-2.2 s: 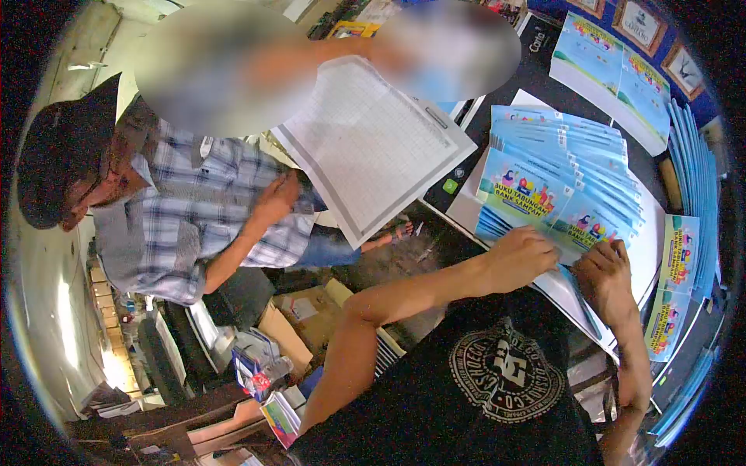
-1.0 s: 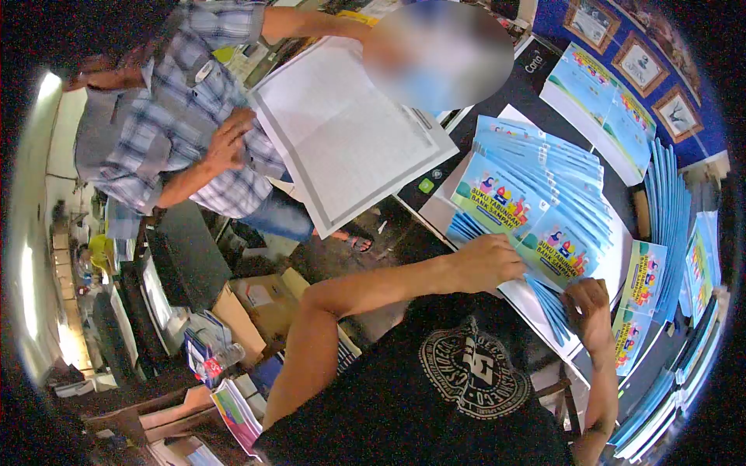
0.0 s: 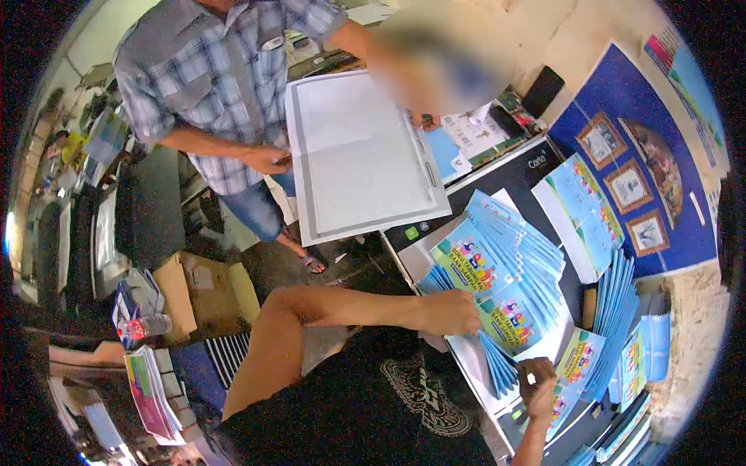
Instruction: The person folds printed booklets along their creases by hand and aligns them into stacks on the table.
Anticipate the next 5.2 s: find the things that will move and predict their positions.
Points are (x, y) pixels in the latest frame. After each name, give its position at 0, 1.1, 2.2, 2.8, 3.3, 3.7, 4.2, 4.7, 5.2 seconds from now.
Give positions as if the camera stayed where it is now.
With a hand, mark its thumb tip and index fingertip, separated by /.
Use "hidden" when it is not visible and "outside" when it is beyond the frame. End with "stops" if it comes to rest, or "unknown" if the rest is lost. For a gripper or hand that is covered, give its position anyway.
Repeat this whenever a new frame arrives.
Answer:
left hand: (464, 332)/(465, 328) (466, 329)/(467, 325) (465, 336)/(466, 332) (462, 339)/(462, 335) (443, 311)/(438, 303) (436, 307)/(432, 302) (443, 301)/(437, 291) (441, 298)/(449, 267) (445, 307)/(448, 265)
right hand: (523, 371)/(522, 366) (537, 366)/(538, 366) (475, 344)/(486, 332) (510, 377)/(514, 375) (523, 376)/(529, 367) (520, 374)/(525, 365) (518, 375)/(530, 362) stops

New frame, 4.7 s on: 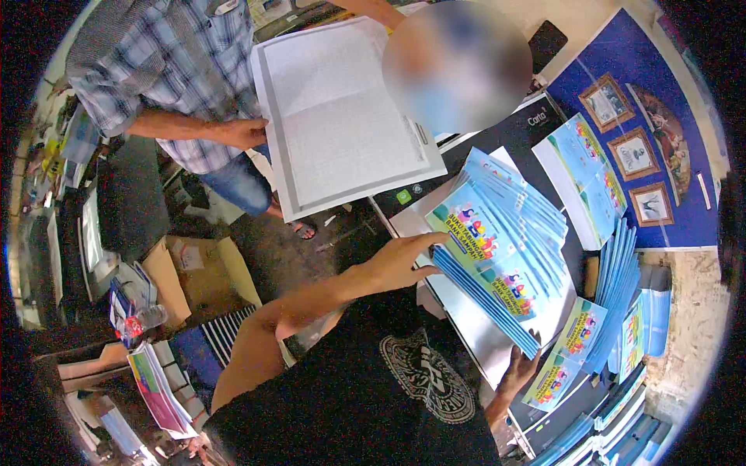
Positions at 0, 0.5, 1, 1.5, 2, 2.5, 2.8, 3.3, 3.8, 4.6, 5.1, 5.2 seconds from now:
stack of folded blue booklets: (485, 298) (489, 301) (480, 304) (469, 309) (484, 310) (479, 311) (496, 291) (487, 292) (487, 303) stops
left hand: (440, 270)/(447, 236) (444, 280)/(446, 235) (435, 275)/(443, 238) (450, 301)/(462, 235) (460, 308)/(486, 291) (455, 308)/(479, 288) (477, 304)/(501, 274) (478, 302)/(488, 282) (485, 301)/(482, 293) (478, 300)/(474, 290) stops
right hand: (517, 346)/(534, 333) (518, 345)/(536, 337) (507, 346)/(527, 336) (508, 349)/(525, 337) (553, 364)/(569, 353) (531, 303)/(539, 294) (523, 315)/(530, 310) (497, 313)/(510, 299) (498, 324)/(511, 312) (496, 330)/(510, 311) stops

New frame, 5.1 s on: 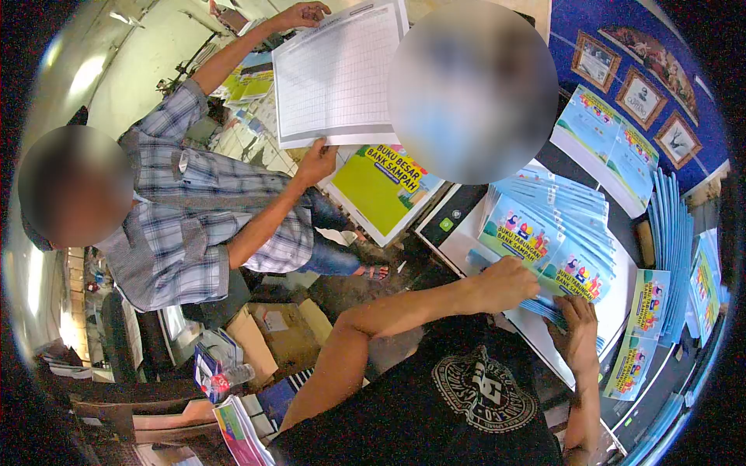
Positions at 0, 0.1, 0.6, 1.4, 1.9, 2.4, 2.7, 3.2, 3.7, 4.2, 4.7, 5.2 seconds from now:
stack of folded blue booklets: (539, 302) (539, 302) (537, 303) (538, 305) (538, 299) (537, 298) (537, 299) (540, 304) (544, 310) (535, 299) (524, 295) (538, 301)
left hand: (525, 297)/(523, 294) (526, 298)/(524, 293) (521, 296)/(525, 281) (499, 285)/(502, 276) (464, 262)/(464, 252) (488, 304)/(487, 259) (513, 317)/(524, 254) (512, 304)/(525, 278) (508, 299)/(514, 290) (506, 291)/(512, 283) (504, 297)/(517, 285) (501, 293)/(504, 293)
right hand: (551, 322)/(559, 300) (551, 323)/(560, 300) (551, 324)/(561, 300) (550, 324)/(559, 299) (552, 321)/(560, 298) (550, 319)/(560, 297) (549, 321)/(559, 299) (558, 328)/(568, 305) (574, 335)/(586, 319) (547, 321)/(558, 299) (535, 307)/(536, 298) (586, 340)/(589, 338)

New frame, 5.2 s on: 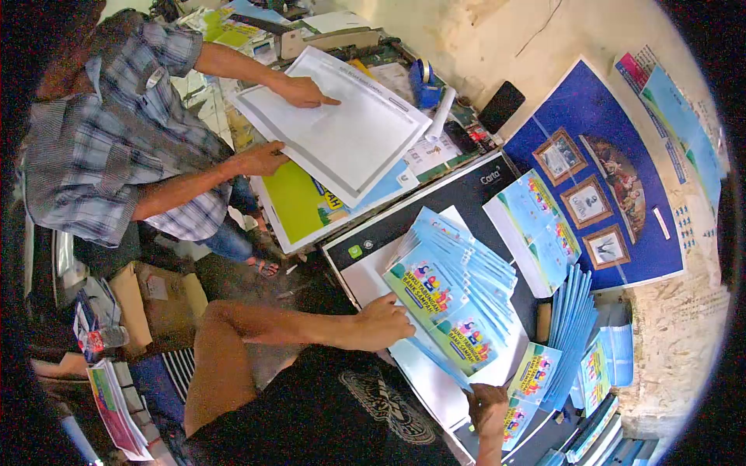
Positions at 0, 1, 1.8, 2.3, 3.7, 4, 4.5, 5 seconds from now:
stack of folded blue booklets: (429, 349) (427, 344) (423, 346) (441, 348) (446, 341) (449, 336) (436, 340) (439, 337)
left hand: (395, 334)/(398, 334) (387, 325)/(390, 325) (372, 319)/(383, 307) (410, 331)/(405, 309) (415, 324)/(411, 280) (412, 312)/(410, 280) (409, 309)/(413, 262) (406, 305)/(412, 262)
right hand: (469, 393)/(473, 392) (468, 393)/(473, 385) (469, 395)/(479, 385) (476, 382)/(478, 380) (465, 380)/(475, 378) (465, 379)/(477, 376) (462, 372)/(483, 370) (464, 375)/(492, 373)

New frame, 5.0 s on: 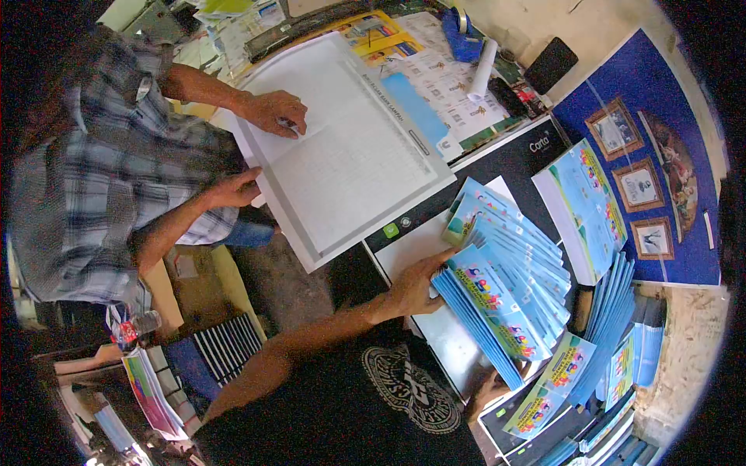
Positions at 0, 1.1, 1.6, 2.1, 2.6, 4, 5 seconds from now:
stack of folded blue booklets: (478, 326) (481, 325) (481, 325) (481, 324) (481, 325) (483, 333) (492, 331)
blue and green printed booklet: (498, 310) (502, 313) (503, 313) (502, 313) (503, 315) (520, 323) hidden
left hand: (446, 293)/(455, 247) (446, 292)/(455, 251) (443, 291)/(455, 251) (446, 291)/(453, 251) (442, 289)/(454, 251) (478, 322)/(493, 309) (483, 332)/(520, 302)
right hand: (498, 365)/(526, 364) (500, 362)/(527, 361) (501, 364)/(527, 361) (503, 363)/(529, 360) (505, 372)/(532, 367) (514, 392)/(547, 376) (516, 341)/(527, 331)

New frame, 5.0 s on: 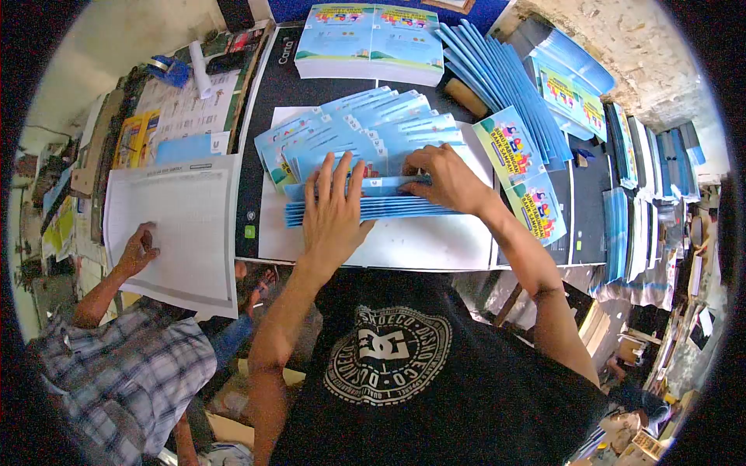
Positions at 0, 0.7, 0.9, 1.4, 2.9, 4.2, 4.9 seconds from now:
left hand: (374, 216)/(359, 164) (377, 203)/(367, 184) (388, 220)/(376, 186) (375, 222)/(363, 198) (378, 221)/(369, 198) (378, 221)/(365, 203) (378, 223)/(362, 207)
right hand: (408, 189)/(409, 172) (409, 195)/(411, 190) (408, 192)/(409, 185) (394, 198)/(385, 189) (407, 198)/(406, 190) (448, 204)/(445, 196) (463, 199)/(461, 192)

